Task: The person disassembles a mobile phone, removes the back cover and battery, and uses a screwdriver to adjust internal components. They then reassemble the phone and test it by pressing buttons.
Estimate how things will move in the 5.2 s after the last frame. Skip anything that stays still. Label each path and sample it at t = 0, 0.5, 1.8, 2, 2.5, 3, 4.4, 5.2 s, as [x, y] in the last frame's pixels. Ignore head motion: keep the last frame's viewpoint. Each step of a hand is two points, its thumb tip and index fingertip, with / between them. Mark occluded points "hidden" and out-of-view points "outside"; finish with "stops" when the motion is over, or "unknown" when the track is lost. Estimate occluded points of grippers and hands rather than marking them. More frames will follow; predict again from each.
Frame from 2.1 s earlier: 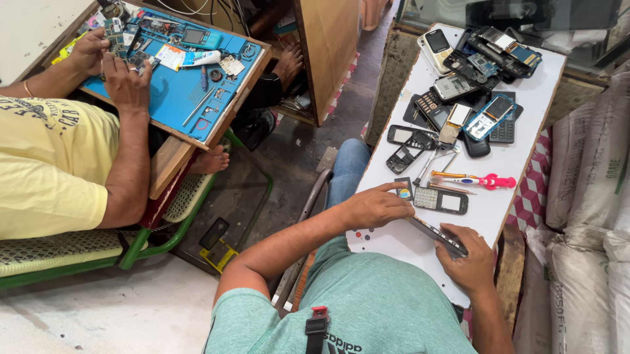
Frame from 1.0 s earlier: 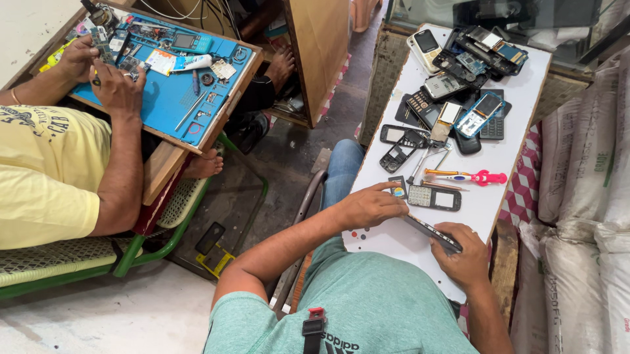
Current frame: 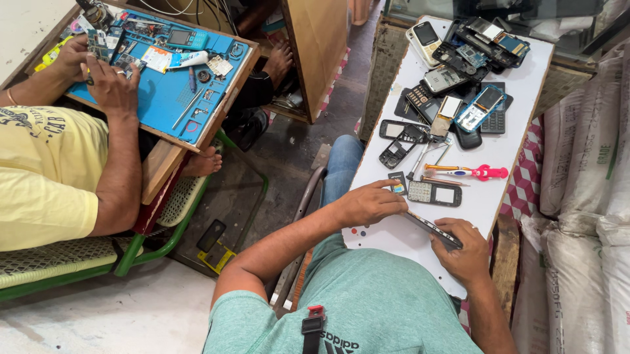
black smartphone: [432, 229] [432, 230] [433, 230] [433, 231] [433, 228] [438, 225] [434, 217] [427, 210]
right hand: [432, 236]/[438, 230] [431, 238]/[438, 229] [432, 237]/[439, 231] [432, 237]/[440, 230] [433, 234]/[438, 224] [440, 233]/[441, 220] [437, 227]/[442, 214] [427, 221]/[438, 214]

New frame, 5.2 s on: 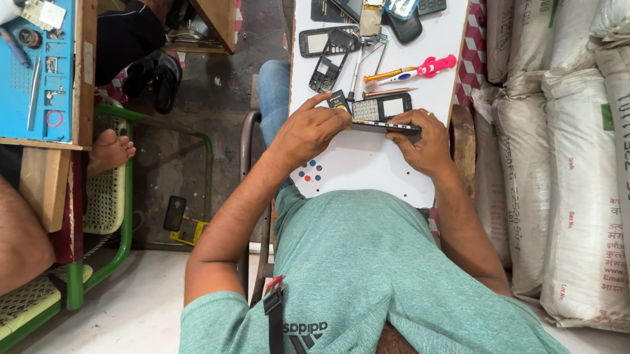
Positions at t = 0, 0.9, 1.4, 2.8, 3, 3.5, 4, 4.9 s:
black smartphone: [382, 126] [377, 127] [359, 129] [352, 151] [352, 151] [350, 150] [351, 150] [355, 141]
left hand: [344, 126]/[347, 122] [349, 130]/[347, 111] [341, 111]/[329, 88] [354, 123]/[343, 113] [352, 123]/[340, 113] [353, 122]/[340, 112] [355, 120]/[342, 112] [341, 109]/[348, 107]
right hand: [384, 136]/[395, 124] [386, 139]/[395, 128] [366, 156]/[375, 144] [365, 142]/[363, 143] [365, 142]/[362, 144] [365, 141]/[363, 142] [365, 142]/[363, 142] [361, 151]/[367, 142]

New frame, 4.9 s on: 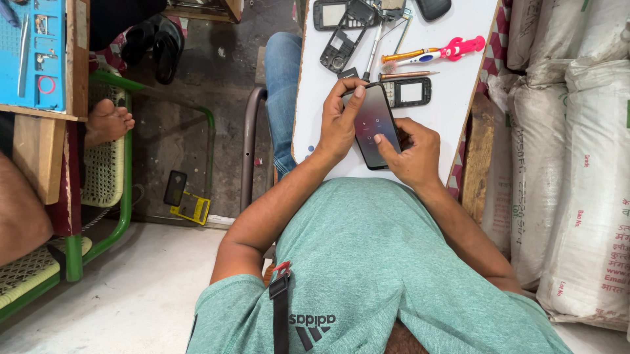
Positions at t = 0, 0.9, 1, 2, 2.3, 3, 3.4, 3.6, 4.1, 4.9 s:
black smartphone: [372, 126] [372, 129] [372, 129] [375, 130] [375, 131] [384, 119] [376, 134] [382, 141] [386, 144] [386, 145]
left hand: [360, 90]/[367, 88] [364, 95]/[369, 90] [364, 94]/[369, 90] [346, 95]/[370, 83] [346, 95]/[371, 84] [400, 158]/[369, 71] [385, 164]/[383, 84] [392, 173]/[395, 94] [393, 177]/[396, 99] [396, 182]/[395, 100]
right hand: [378, 137]/[384, 127] [380, 139]/[386, 131] [381, 139]/[386, 131] [396, 128]/[389, 132] [390, 133]/[388, 136] [399, 132]/[395, 123] [406, 123]/[414, 102] [404, 129]/[411, 86] [404, 132]/[402, 103] [405, 138]/[404, 107]

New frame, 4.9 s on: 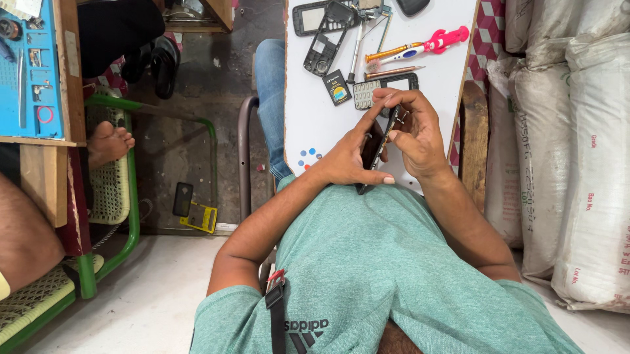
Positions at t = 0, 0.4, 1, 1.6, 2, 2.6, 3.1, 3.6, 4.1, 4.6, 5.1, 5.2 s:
black smartphone: [377, 145] [378, 145] [379, 145] [378, 144] [378, 144] [378, 144] [380, 145] [387, 146] [384, 147] [357, 140] stops
left hand: [390, 181]/[384, 97] [391, 181]/[386, 98] [391, 180]/[383, 101] [390, 180]/[383, 102] [391, 180]/[382, 101] [390, 179]/[382, 100] [392, 182]/[382, 103] [400, 183]/[391, 97] [397, 163]/[389, 91] [366, 154]/[360, 91] [374, 156]/[364, 91] [375, 155]/[365, 91]
right hand: [395, 136]/[391, 105] [396, 137]/[393, 108] [401, 136]/[391, 107] [397, 134]/[390, 107] [394, 134]/[387, 107] [395, 132]/[387, 107] [398, 135]/[390, 109] [407, 132]/[399, 102] [403, 142]/[393, 99] [429, 97]/[437, 75] [403, 86]/[402, 72] [402, 85]/[399, 75]

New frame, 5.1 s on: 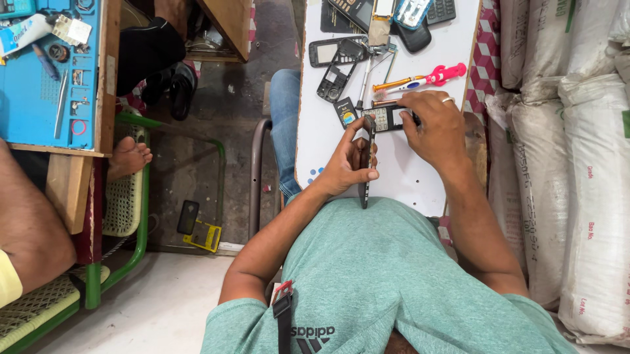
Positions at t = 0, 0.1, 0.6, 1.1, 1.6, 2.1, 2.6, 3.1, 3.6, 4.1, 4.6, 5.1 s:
silver screwdriver with black cap: [365, 83] [365, 83] [365, 83] [365, 83] [368, 98] [368, 89] [400, 76] [437, 39] [452, 66] [442, 142] [433, 145] [426, 146]
left hand: [378, 175]/[368, 118] [378, 174]/[369, 118] [380, 174]/[370, 119] [380, 174]/[375, 121] [379, 175]/[373, 123] [380, 174]/[373, 124] [381, 171]/[374, 122] [382, 172]/[380, 123] [365, 171]/[383, 120] [358, 165]/[382, 122] [358, 165]/[382, 125] [349, 159]/[378, 126]
right hand: [404, 113]/[402, 102] [402, 113]/[400, 104] [408, 110]/[402, 105] [385, 98]/[368, 86] [377, 93]/[369, 89] [381, 97]/[365, 79] [395, 69]/[393, 59] [433, 38]/[438, 31] [446, 72]/[449, 61] [433, 146]/[439, 132] [413, 155]/[426, 135] [409, 157]/[419, 144]

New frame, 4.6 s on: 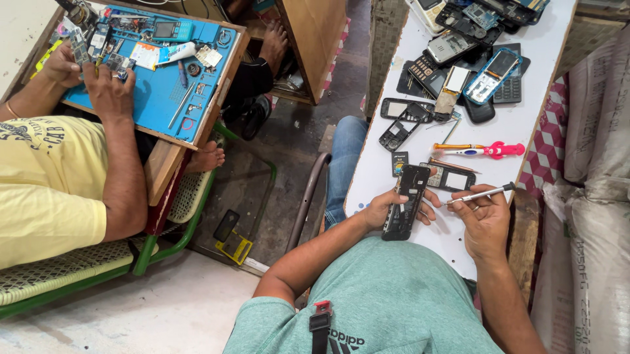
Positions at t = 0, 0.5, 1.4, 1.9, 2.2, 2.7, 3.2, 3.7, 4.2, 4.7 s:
black smartphone: [406, 203] [403, 199] [403, 200] [378, 194] [354, 194] [361, 198] [361, 195] [376, 191] [412, 206] [415, 211]
silver screwdriver with black cap: [478, 195] [471, 198] [473, 201] [487, 150] [436, 138] [430, 127] [437, 142] stops
left hand: [405, 198]/[433, 171] [398, 191]/[429, 171] [397, 194]/[433, 174] [348, 172]/[396, 158] [327, 174]/[363, 157] [338, 177]/[371, 161] [339, 174]/[367, 160] [368, 198]/[379, 157] [397, 233]/[403, 168] [383, 223]/[394, 182]
right hand: [457, 203]/[473, 188] [454, 205]/[465, 195] [458, 204]/[462, 197] [472, 160]/[478, 154] [452, 135]/[449, 136] [437, 133]/[446, 127] [459, 146]/[462, 146] [409, 222]/[427, 194] [418, 242]/[434, 200] [426, 244]/[439, 203]

